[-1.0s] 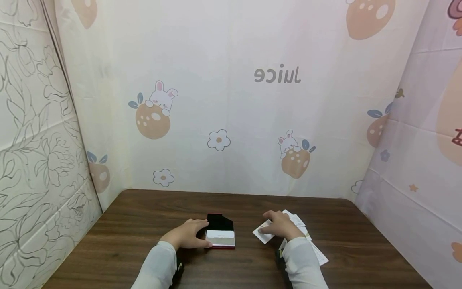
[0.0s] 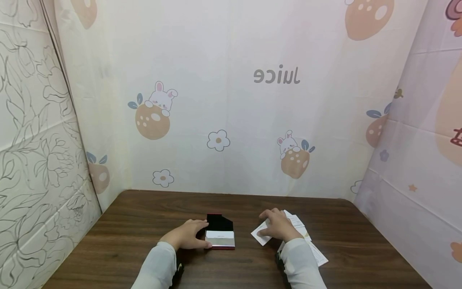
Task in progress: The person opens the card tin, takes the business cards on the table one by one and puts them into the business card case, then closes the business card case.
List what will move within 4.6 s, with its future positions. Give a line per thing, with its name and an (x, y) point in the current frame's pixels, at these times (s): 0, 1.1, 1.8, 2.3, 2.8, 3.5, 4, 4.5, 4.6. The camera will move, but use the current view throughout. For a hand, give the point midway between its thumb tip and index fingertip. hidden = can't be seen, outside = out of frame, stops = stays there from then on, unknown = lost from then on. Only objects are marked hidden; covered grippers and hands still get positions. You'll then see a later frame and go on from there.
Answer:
white business card: (263, 232) (265, 231) (262, 226) (257, 220) (244, 216) (225, 227) (221, 229) stops
right hand: (266, 228) (273, 219) (274, 217) (269, 215) (257, 210) (241, 220) (236, 224) stops

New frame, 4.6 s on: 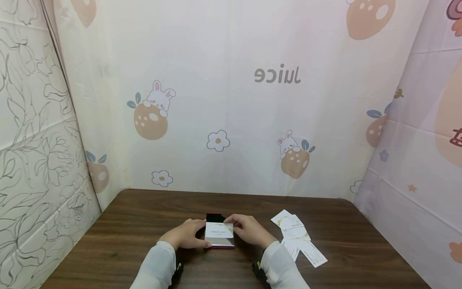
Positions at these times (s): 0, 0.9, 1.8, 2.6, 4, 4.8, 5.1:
right hand: (236, 226) (236, 234) (234, 235) (265, 215) (299, 222) (301, 215) (300, 212)

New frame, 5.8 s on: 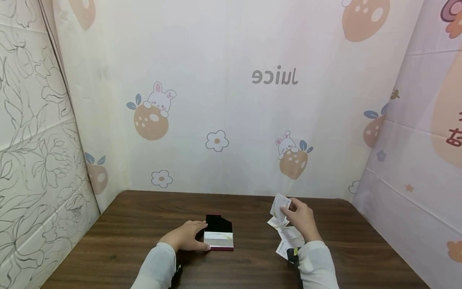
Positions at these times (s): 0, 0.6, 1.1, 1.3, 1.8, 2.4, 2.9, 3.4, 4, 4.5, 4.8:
white business card: (280, 208) (275, 208) (256, 212) (245, 215) (224, 221) (220, 224) (219, 226) (219, 228) (218, 233) stops
right hand: (291, 208) (284, 206) (268, 216) (258, 216) (239, 219) (235, 222) (233, 222) (234, 223) (232, 231) stops

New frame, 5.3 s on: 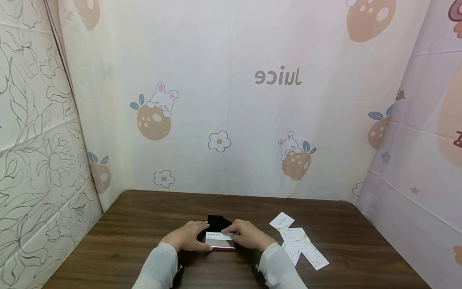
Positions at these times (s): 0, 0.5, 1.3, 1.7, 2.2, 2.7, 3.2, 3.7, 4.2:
white business card: (282, 222) (282, 222) (282, 222) (282, 222) (280, 222) (281, 220) (282, 219) (283, 213) (279, 210)
right hand: (234, 236) (234, 234) (268, 214) (286, 216) (288, 220) (291, 220) (295, 215) (294, 212) (290, 208)

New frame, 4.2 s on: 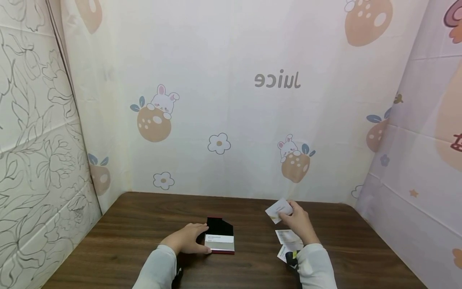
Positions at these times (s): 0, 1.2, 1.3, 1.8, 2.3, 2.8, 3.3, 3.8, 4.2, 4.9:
white business card: (279, 211) (252, 213) (250, 213) (227, 219) (222, 223) (220, 228) (220, 234) stops
right hand: (289, 210) (264, 214) (261, 215) (241, 217) (236, 221) (235, 225) (233, 230) (233, 235) stops

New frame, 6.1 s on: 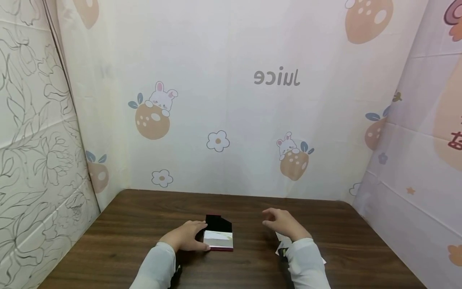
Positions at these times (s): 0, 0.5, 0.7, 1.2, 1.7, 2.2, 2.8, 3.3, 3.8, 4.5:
white business card: (282, 237) (282, 237) (282, 237) (287, 234) (287, 233) (287, 232) stops
right hand: (270, 219) (293, 224) (294, 227) (294, 231) (295, 230) (295, 230) (295, 229) (296, 228) (301, 228) (304, 231)

